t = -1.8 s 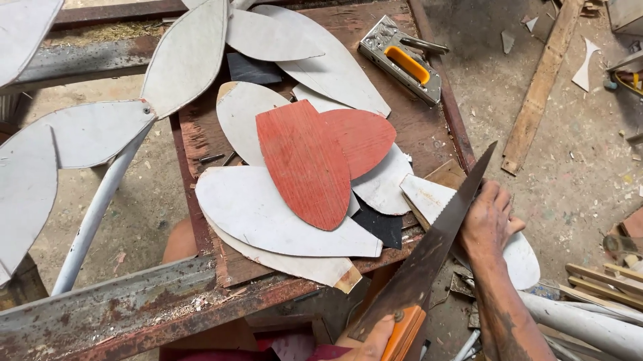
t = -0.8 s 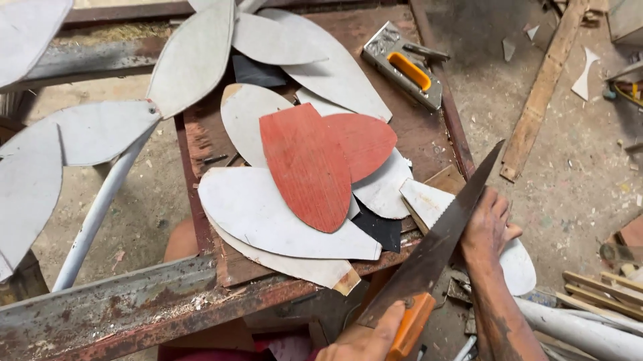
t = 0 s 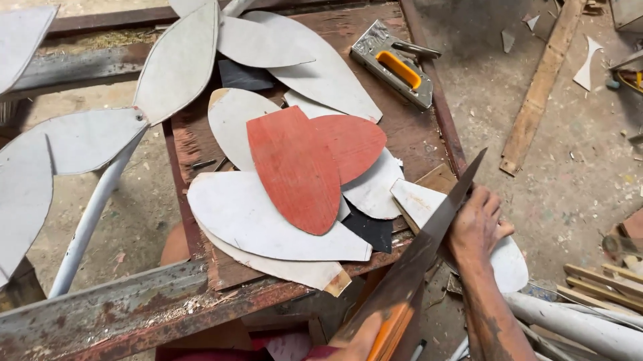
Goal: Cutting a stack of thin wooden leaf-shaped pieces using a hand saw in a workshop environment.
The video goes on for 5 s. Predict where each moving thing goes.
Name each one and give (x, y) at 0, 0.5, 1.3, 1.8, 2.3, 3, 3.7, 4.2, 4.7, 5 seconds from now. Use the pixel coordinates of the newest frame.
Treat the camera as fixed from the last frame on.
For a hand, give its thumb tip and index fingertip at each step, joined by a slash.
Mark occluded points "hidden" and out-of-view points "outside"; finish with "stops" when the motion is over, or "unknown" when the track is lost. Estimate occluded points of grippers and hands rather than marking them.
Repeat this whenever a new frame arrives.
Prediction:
hand saw with orange handle: (415, 263) (436, 239) (427, 253) (421, 263) (415, 271) (409, 273) (403, 274) (417, 254) (411, 265) (437, 244)
left hand: outside/(399, 289) (400, 352)/(407, 276) (412, 360)/(417, 281) outside/(391, 296) outside/(403, 284) unknown
right hand: (471, 201)/(471, 196) (453, 204)/(476, 195) (467, 202)/(476, 199) (475, 206)/(474, 202) (471, 207)/(472, 206) (473, 203)/(470, 200) (470, 203)/(470, 198) (474, 199)/(471, 198) (468, 200)/(469, 197) (462, 198)/(475, 197)

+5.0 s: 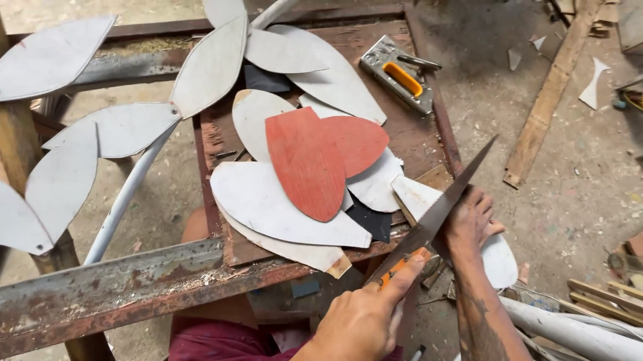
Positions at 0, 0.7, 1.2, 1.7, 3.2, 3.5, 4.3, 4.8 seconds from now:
hand saw with orange handle: (428, 225) (434, 215) (421, 227) (428, 217) (427, 223) (436, 211) (405, 246) (413, 236)
left hand: (401, 307)/(419, 258) (395, 295)/(418, 247) (379, 319)/(409, 264) (389, 306)/(417, 255) (381, 314)/(409, 261) (395, 300)/(420, 249) (360, 331)/(389, 278) (375, 320)/(397, 276)
right hand: (459, 196)/(471, 196) (465, 209)/(473, 189) (464, 198)/(469, 196) stops

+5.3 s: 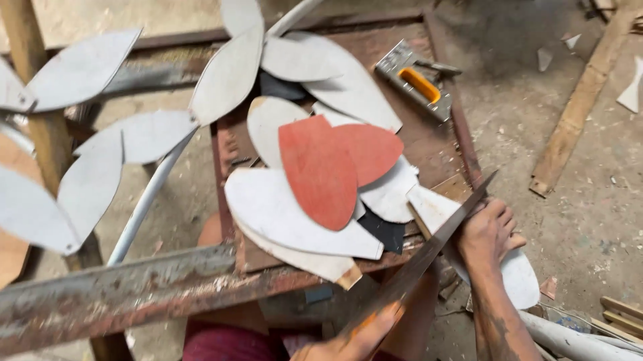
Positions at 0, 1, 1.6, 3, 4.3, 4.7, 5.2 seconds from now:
hand saw with orange handle: (417, 265) (417, 259) (461, 220) (464, 216) (455, 227) (454, 220) (448, 236)
left hand: (374, 335)/(400, 300) (389, 333)/(423, 279) (423, 296)/(447, 247) (421, 302)/(448, 252) (410, 308)/(432, 262) (407, 304)/(431, 258) (392, 324)/(428, 270)

